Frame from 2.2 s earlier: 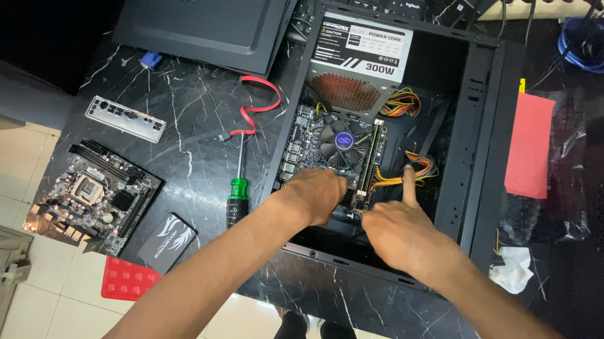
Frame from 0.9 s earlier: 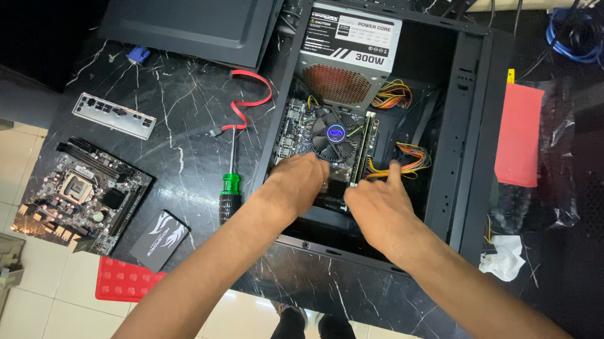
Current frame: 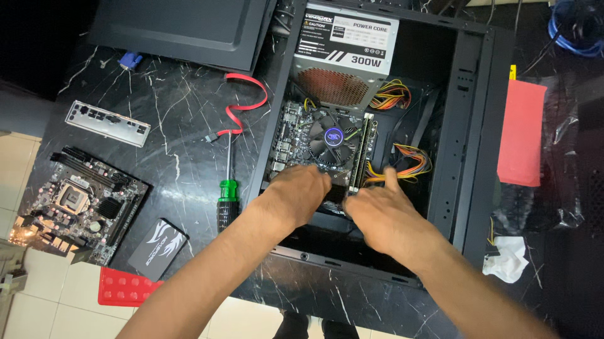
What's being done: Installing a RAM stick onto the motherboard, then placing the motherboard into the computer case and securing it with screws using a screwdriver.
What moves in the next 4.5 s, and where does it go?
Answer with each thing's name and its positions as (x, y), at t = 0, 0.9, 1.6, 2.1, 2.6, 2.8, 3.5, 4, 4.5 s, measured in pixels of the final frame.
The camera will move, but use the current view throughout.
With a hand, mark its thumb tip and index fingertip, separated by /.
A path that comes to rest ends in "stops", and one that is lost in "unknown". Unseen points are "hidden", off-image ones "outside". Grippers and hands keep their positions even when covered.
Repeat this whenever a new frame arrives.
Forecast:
black front-panel cable bundle: (336, 207) (327, 204) (346, 181) (351, 182) (353, 184) (351, 189) (351, 211) (339, 210) (335, 219)
left hand: (305, 194)/(314, 194) (302, 192)/(311, 194) (324, 208)/(334, 200) (335, 206)/(341, 216) (333, 228)/(337, 218) (340, 228)/(344, 225) (341, 219)/(352, 210) (325, 194)/(329, 189) (326, 204)/(333, 202)
right hand: (371, 224)/(361, 224) (361, 212)/(351, 216) (368, 182)/(363, 188) (367, 180)/(363, 182) (369, 186)/(364, 183) (365, 188)/(360, 182) (371, 171)/(364, 171) (378, 195)/(375, 202) (358, 232)/(366, 226)

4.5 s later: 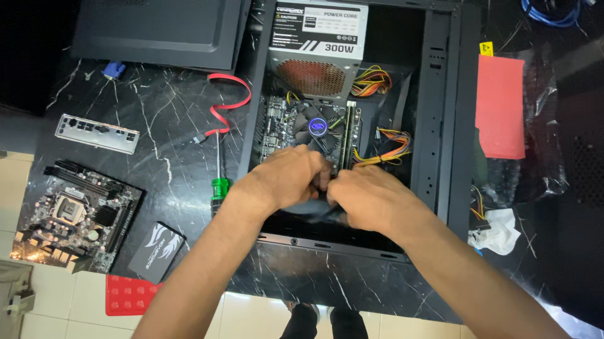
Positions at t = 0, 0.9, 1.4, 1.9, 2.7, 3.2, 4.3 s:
black front-panel cable bundle: (323, 206) (328, 193) (373, 103) (357, 137) (363, 141) (368, 141) (371, 135)
left hand: (314, 192)/(321, 189) (293, 179)/(308, 172) (350, 134)/(344, 89) (351, 143)/(352, 126) (361, 147)/(353, 134) (356, 140)/(355, 133) (360, 136)/(365, 131)
right hand: (346, 217)/(354, 210) (335, 187)/(339, 204) (386, 124)/(376, 123) (349, 164)/(353, 155) (380, 147)/(370, 135) (372, 150)/(365, 167) (373, 143)/(367, 163)

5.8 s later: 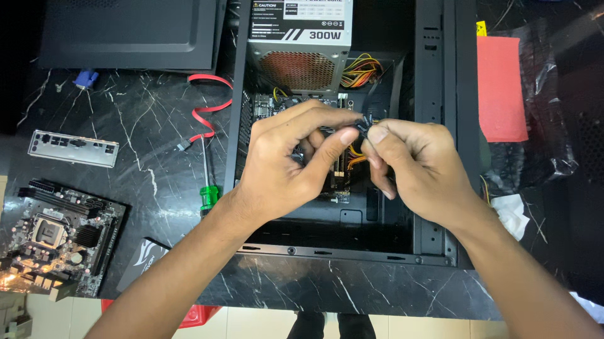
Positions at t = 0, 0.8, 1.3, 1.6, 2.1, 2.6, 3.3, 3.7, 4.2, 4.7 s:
black front-panel cable bundle: (364, 125) (367, 128) (362, 126) (362, 127) (358, 126) (352, 127) (349, 132) (354, 128) (349, 124) (350, 126)
left hand: (352, 131)/(360, 121) (346, 124)/(355, 117) (348, 131)/(356, 125) (346, 129)/(358, 122) (343, 127)/(341, 135) (340, 126)/(334, 143) (338, 128)/(339, 137) (348, 130)/(339, 137) (339, 126)/(342, 127) (347, 128)/(344, 134)
right hand: (375, 130)/(380, 170) (362, 139)/(354, 150) (370, 127)/(369, 126) (373, 124)/(368, 126) (372, 122)/(366, 127) (365, 129)/(363, 127) (358, 136)/(360, 134) (361, 131)/(359, 129) (353, 135)/(359, 126) (357, 131)/(358, 130)

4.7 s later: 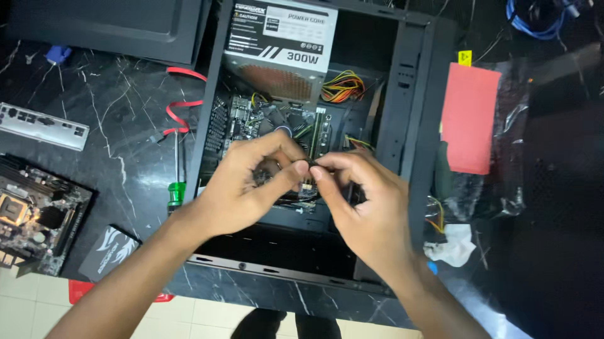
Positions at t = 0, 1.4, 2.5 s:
black front-panel cable bundle: (311, 165) (316, 177) (322, 177)
left hand: (307, 168)/(304, 172) (299, 187)/(305, 169) (301, 182)/(306, 183)
right hand: (317, 170)/(319, 168) (330, 180)/(331, 175) (332, 180)/(328, 181)

